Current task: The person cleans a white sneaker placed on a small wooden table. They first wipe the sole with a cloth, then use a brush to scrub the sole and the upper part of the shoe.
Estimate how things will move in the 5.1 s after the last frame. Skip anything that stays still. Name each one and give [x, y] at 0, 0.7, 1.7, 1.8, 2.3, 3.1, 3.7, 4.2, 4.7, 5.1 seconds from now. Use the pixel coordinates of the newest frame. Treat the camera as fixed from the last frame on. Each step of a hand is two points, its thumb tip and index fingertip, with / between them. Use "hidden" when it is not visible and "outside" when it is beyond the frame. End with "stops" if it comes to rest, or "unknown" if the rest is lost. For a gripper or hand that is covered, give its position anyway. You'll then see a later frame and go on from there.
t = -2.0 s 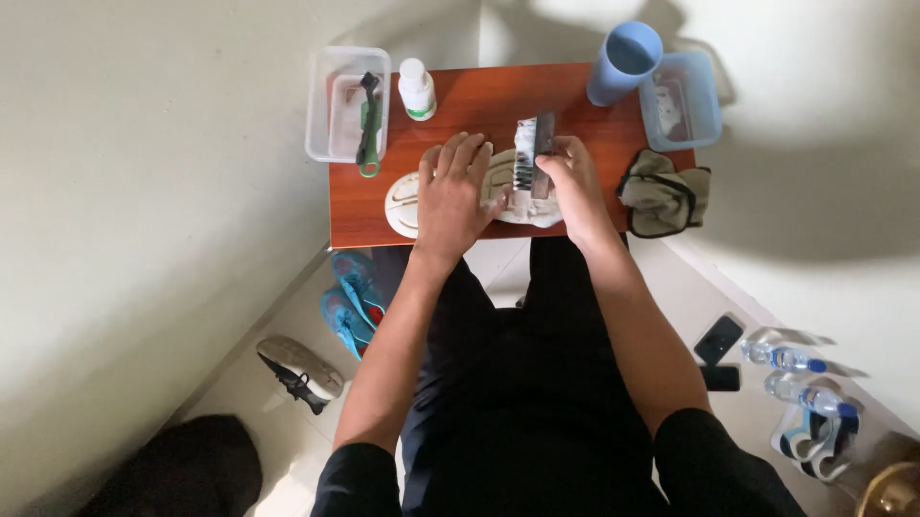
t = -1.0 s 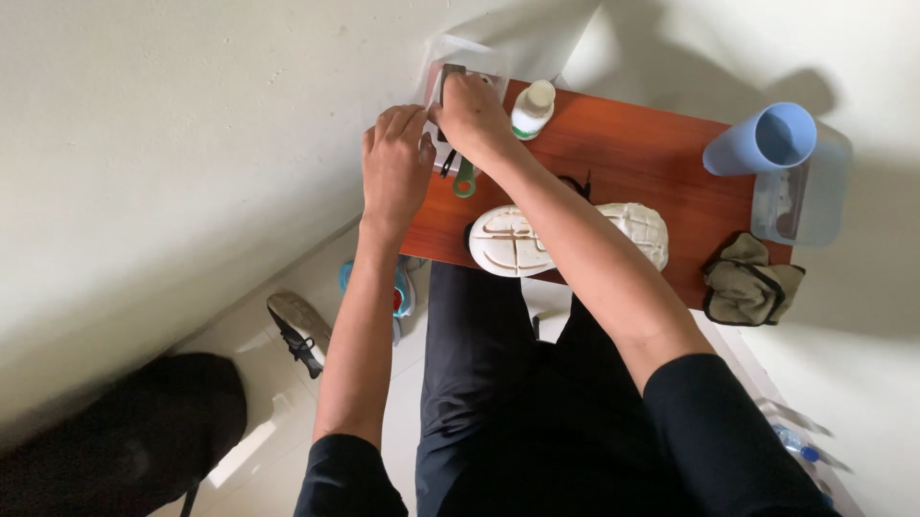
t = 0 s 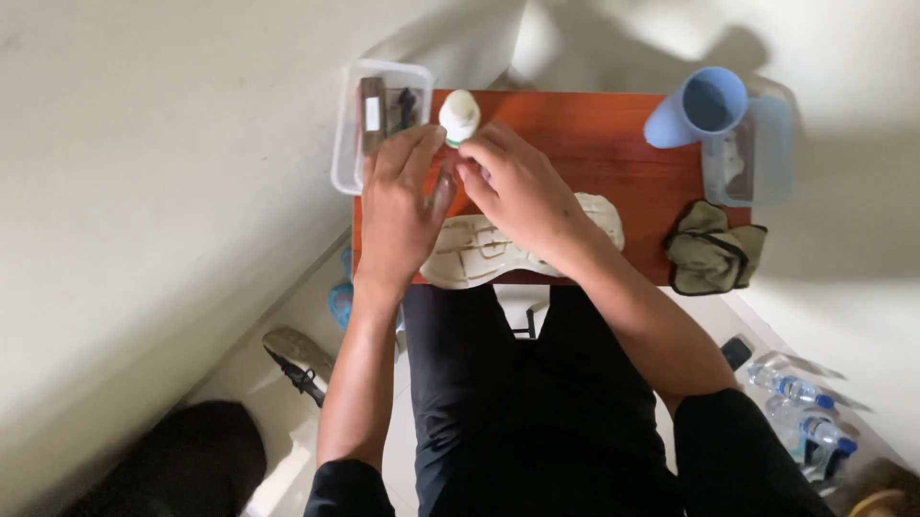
olive cloth with black trim: [714, 250] [726, 244] [747, 238] [743, 238] [710, 237] [697, 236] [667, 230] [657, 236] [671, 234] [664, 215]
white-soled sneaker with black laces: [519, 244] [519, 244] [519, 244] [521, 239] [522, 253] [519, 250] [516, 238] [519, 234] [527, 236] [547, 236]
left hand: [446, 170]/[443, 134] [699, 252]/[728, 233] [600, 229]/[598, 173] [545, 270]/[534, 191] [527, 281]/[521, 238] [518, 276]/[519, 225] [516, 267]/[513, 205] [518, 265]/[511, 204] [516, 271]/[519, 205] [591, 231]/[601, 180]
right hand: [466, 167]/[458, 153] [734, 260]/[752, 241] [705, 189]/[701, 212] [691, 179]/[690, 193] [626, 192]/[610, 196] [599, 192]/[578, 191] [586, 232]/[570, 223] [574, 265]/[563, 257] [642, 227]/[632, 216] [704, 196]/[694, 184]

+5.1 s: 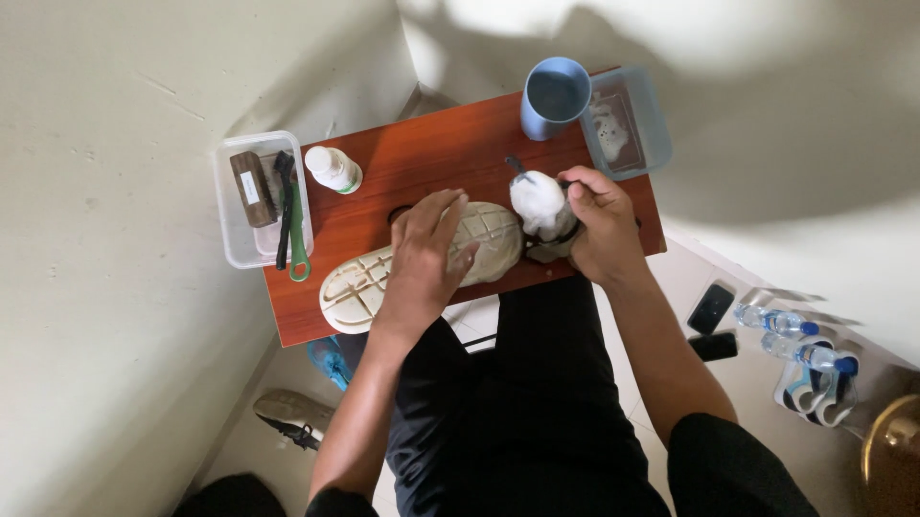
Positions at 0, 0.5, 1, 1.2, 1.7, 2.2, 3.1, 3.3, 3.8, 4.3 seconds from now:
olive cloth with black trim: [548, 213] [584, 194] [571, 208] [566, 215] [566, 211] [540, 229] [549, 222] [544, 223] [536, 219] [542, 213]
left hand: [475, 248]/[464, 200] [540, 187]/[541, 173] [534, 187]/[546, 179] [550, 203]/[552, 186] [570, 203]/[567, 192] [482, 238]/[463, 202] [433, 302]/[419, 247] [431, 301]/[417, 246] [440, 302]/[418, 246] [510, 278]/[494, 229]
right hand: [577, 186]/[569, 175] [627, 164]/[623, 152] [621, 199]/[619, 200] [582, 207]/[601, 165] [535, 224]/[566, 187] [562, 203]/[557, 192] [497, 230]/[478, 228] [487, 235]/[465, 231] [486, 244]/[469, 238] [562, 195]/[565, 200]

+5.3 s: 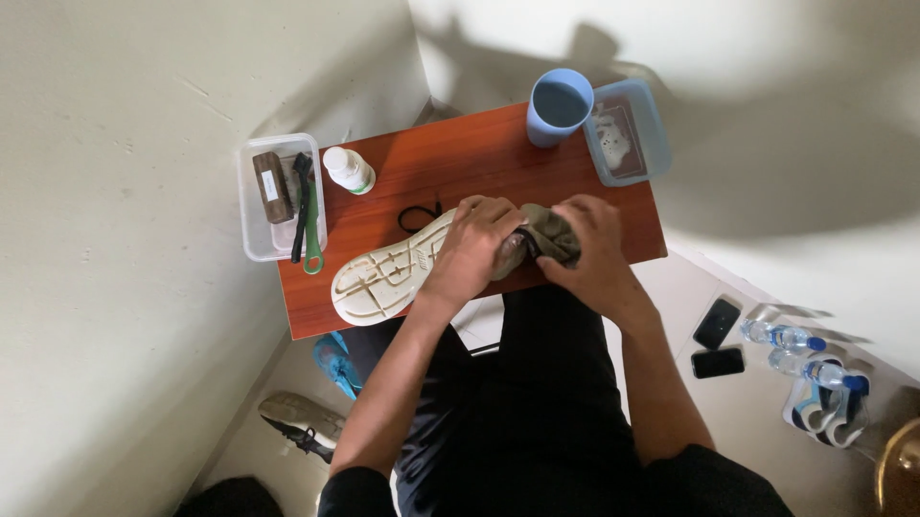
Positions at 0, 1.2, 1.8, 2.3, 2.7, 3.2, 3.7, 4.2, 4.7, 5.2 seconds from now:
olive cloth with black trim: [542, 237] [563, 242] [536, 247] [578, 240] [545, 230] [535, 242] [530, 249] [523, 254] [524, 249] [547, 243]
white-soled sneaker with black laces: [428, 263] [430, 259] [431, 258] [421, 250] [411, 243] [412, 244] [418, 247] [418, 250] [419, 252] [424, 260]
left hand: [522, 234]/[523, 227] [434, 292]/[422, 234] [434, 291]/[423, 232] [428, 284]/[409, 229] [420, 278]/[391, 223] [426, 273]/[395, 223] [428, 273]/[403, 226] [429, 278]/[407, 230] [432, 283]/[415, 233] [437, 284]/[423, 236]
right hand: [538, 261]/[553, 210] [498, 253]/[503, 225] [456, 278]/[454, 254] [633, 220]/[614, 200] [523, 217]/[520, 202] [495, 255]/[490, 241] [481, 260]/[475, 254] [515, 200]/[504, 205] [508, 231]/[510, 216] [486, 224]/[479, 210]

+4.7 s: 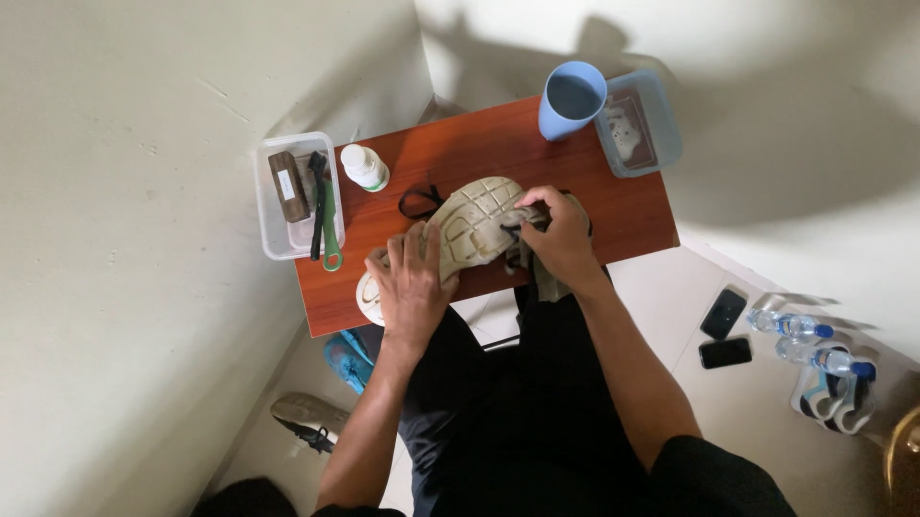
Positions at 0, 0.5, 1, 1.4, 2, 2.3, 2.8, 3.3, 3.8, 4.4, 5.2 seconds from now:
olive cloth with black trim: [542, 241] [564, 235] [560, 229] [568, 236] [559, 249] [563, 234] [566, 226] [589, 229] [554, 276] [584, 219] [599, 206]
white-soled sneaker with black laces: [440, 246] [445, 254] [448, 257] [451, 264] [452, 266] [451, 264] [451, 265] [451, 265] [451, 265] [444, 246] [444, 252]
left hand: [450, 277]/[434, 228] [455, 278]/[442, 230] [457, 279]/[446, 230] [458, 282]/[447, 236] [464, 277]/[445, 231] [465, 270]/[444, 230] [547, 283]/[532, 238] [531, 267]/[521, 267] [553, 261]/[538, 252] [450, 273]/[416, 228] [556, 266]/[531, 236]
right hand: [525, 224]/[528, 209] [502, 218]/[496, 204] [509, 240]/[487, 236] [518, 230]/[507, 222] [501, 240]/[494, 228] [579, 195]/[590, 180] [599, 189]/[608, 191] [664, 166]/[683, 149] [538, 277]/[526, 230] [614, 166]/[626, 184] [657, 154]/[655, 151]

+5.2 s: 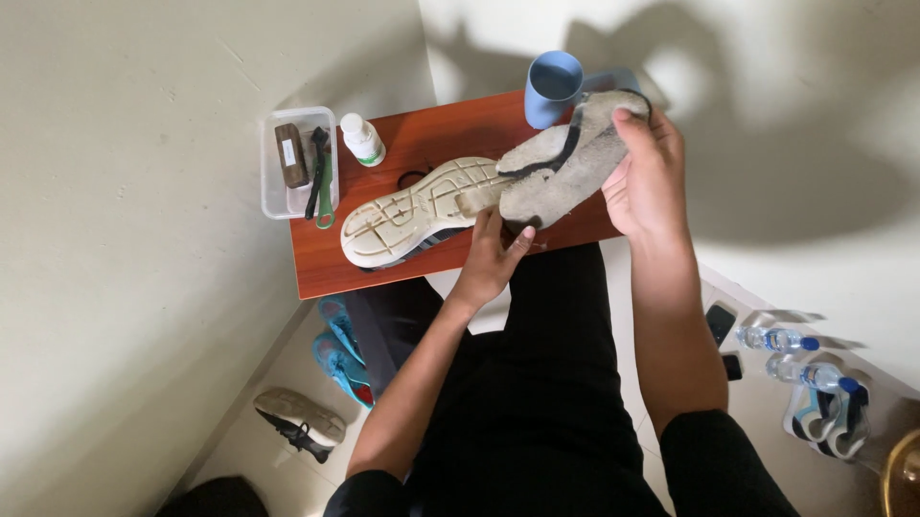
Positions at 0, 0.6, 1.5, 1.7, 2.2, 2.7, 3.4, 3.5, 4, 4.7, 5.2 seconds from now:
olive cloth with black trim: [571, 165] [518, 230] [567, 172] [547, 192] [521, 205] [538, 167] [511, 197] [509, 199] [571, 176] [542, 193] [544, 183]
left hand: [532, 225]/[512, 207] [489, 236]/[479, 241] [438, 234]/[414, 191] [447, 241]/[419, 197] [448, 250]/[423, 201] stops
right hand: [617, 107]/[616, 104] [589, 160]/[600, 176] [578, 145]/[582, 127] [501, 198]/[497, 171] [483, 238]/[475, 223] [537, 154]/[532, 134] [461, 218]/[456, 202] [482, 203]/[476, 191] [580, 154]/[588, 134] [485, 197]/[475, 180] [524, 188]/[511, 178]

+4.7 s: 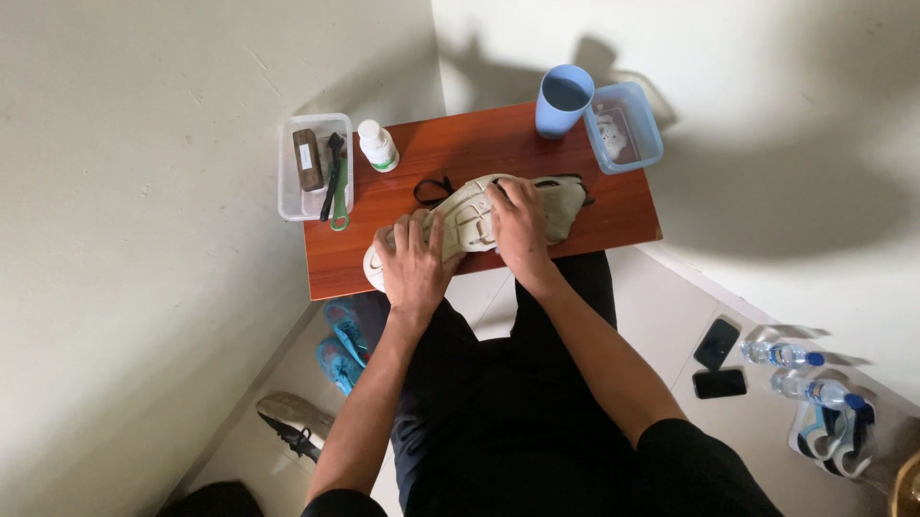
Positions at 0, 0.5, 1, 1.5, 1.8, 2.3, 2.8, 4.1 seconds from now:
olive cloth with black trim: [552, 203] [554, 193] [561, 194] [557, 201] [552, 199] [540, 212] [575, 204] [567, 211]
left hand: [459, 256]/[438, 214] [458, 255]/[436, 212] [457, 256]/[437, 215] [458, 257]/[438, 215] [462, 255]/[436, 214] [459, 256]/[437, 212] [459, 253]/[434, 210] [454, 240]/[425, 197]
right hand: [496, 206]/[488, 188] [535, 198]/[522, 187] [528, 213]/[519, 198] [512, 221]/[502, 204] [512, 217]/[507, 206] [477, 231]/[462, 225] [605, 190]/[614, 176] [519, 203]/[524, 194]

